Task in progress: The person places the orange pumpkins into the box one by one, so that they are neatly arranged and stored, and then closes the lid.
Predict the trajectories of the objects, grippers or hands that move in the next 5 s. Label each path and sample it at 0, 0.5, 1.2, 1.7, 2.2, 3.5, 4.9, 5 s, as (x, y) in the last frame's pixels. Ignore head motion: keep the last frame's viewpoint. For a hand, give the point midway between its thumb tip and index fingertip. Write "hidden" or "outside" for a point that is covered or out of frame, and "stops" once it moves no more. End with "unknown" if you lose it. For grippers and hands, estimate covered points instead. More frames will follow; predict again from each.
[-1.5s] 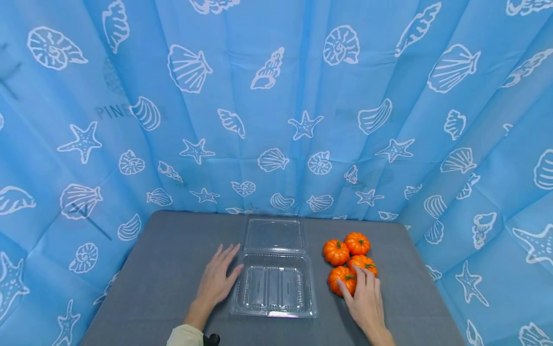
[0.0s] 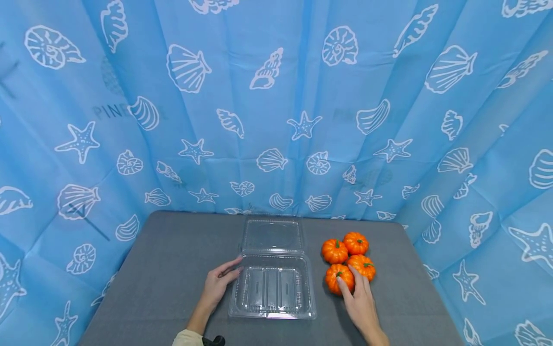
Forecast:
small orange pumpkin: (339, 279) (336, 272) (318, 258) (301, 257) (283, 263) (256, 286) stops
right hand: (350, 271) (344, 262) (326, 257) (308, 259) (290, 265) (263, 286) (266, 273) (267, 273)

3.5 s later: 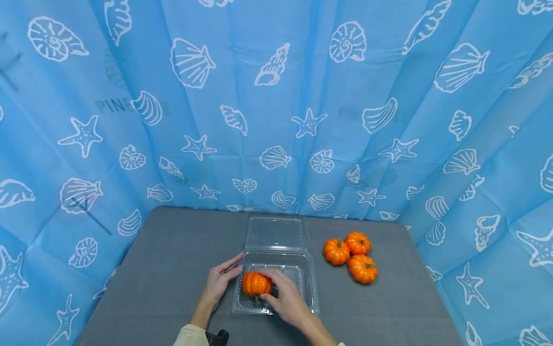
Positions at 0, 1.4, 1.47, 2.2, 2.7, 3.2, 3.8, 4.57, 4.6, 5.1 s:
right hand: (264, 284) (267, 272) (269, 271) (289, 259) (306, 249) (323, 245) (335, 242) (333, 244) (332, 244) (329, 247)

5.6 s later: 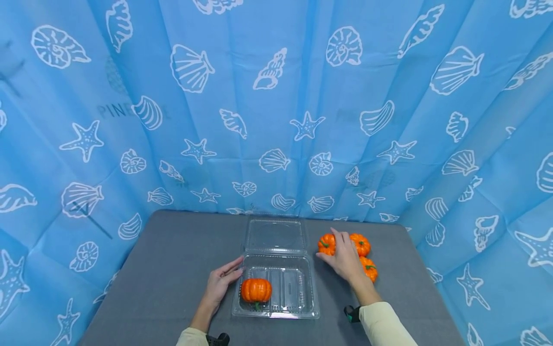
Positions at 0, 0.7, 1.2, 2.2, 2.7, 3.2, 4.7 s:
small orange pumpkin: (329, 245) (319, 239) (304, 240) (278, 250) (267, 257) (261, 262) (257, 267)
right hand: (330, 241) (319, 232) (309, 230) (279, 249) (271, 259) (265, 262) (269, 259)

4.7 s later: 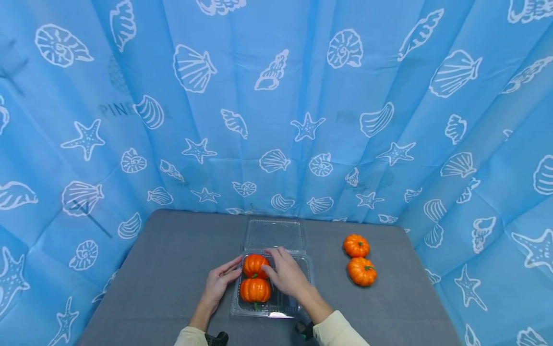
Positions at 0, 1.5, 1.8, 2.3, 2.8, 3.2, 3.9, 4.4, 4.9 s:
right hand: (268, 259) (292, 248) (300, 248) unknown

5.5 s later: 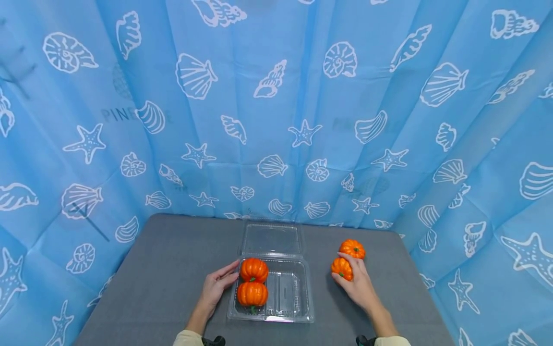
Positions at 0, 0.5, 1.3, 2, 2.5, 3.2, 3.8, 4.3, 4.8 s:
small orange pumpkin: (342, 269) (335, 263) (313, 264) (295, 280) (286, 293) (281, 296) stops
right hand: (341, 263) (340, 250) (314, 259) (293, 277) (285, 291) (282, 294) (285, 283) (298, 270) (314, 260)

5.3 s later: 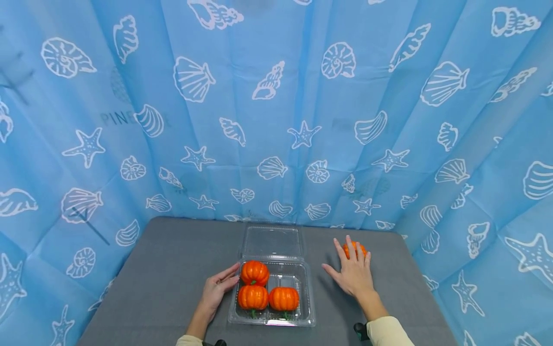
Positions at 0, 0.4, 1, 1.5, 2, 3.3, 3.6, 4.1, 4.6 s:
small orange pumpkin: (354, 252) (354, 252) (351, 252) (351, 253) (349, 252) (327, 238) (321, 240) (305, 250) (292, 260)
right hand: (334, 253) (350, 248) (362, 249) (363, 251) (359, 250) (332, 235) (325, 238) (311, 249) (301, 260)

